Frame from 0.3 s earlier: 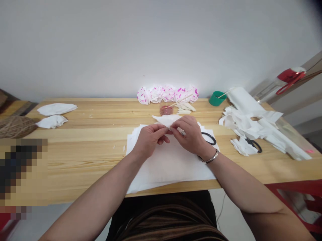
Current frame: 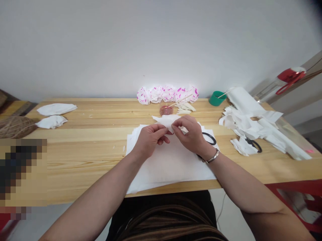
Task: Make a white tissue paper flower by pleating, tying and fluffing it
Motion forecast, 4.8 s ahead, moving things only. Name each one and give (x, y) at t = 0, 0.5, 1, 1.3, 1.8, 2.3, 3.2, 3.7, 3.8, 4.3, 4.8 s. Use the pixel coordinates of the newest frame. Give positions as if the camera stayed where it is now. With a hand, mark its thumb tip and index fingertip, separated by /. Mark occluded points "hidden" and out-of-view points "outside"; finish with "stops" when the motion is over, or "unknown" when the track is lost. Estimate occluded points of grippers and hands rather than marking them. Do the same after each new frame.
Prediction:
white tissue paper flower: (167, 122) (167, 122) (167, 123) (167, 123) (168, 123) (170, 125) (172, 124) (174, 129) (174, 128) stops
left hand: (169, 128)/(169, 132) (165, 125)/(167, 128) (166, 124)/(162, 126) (166, 125)/(159, 129) (167, 127)/(165, 130) (170, 129)/(170, 130) (166, 124)/(172, 130) (178, 136)/(177, 138) (178, 136)/(177, 139) (178, 137)/(176, 140) (174, 132)/(174, 133)
right hand: (175, 126)/(175, 129) (175, 125)/(175, 128) (174, 127)/(174, 129) (176, 125)/(176, 127) (170, 132)/(172, 124) (180, 120)/(179, 123) (182, 117)/(180, 122) (178, 120)/(179, 125) (181, 118)/(180, 123) (177, 119)/(179, 123) (184, 113)/(184, 120)

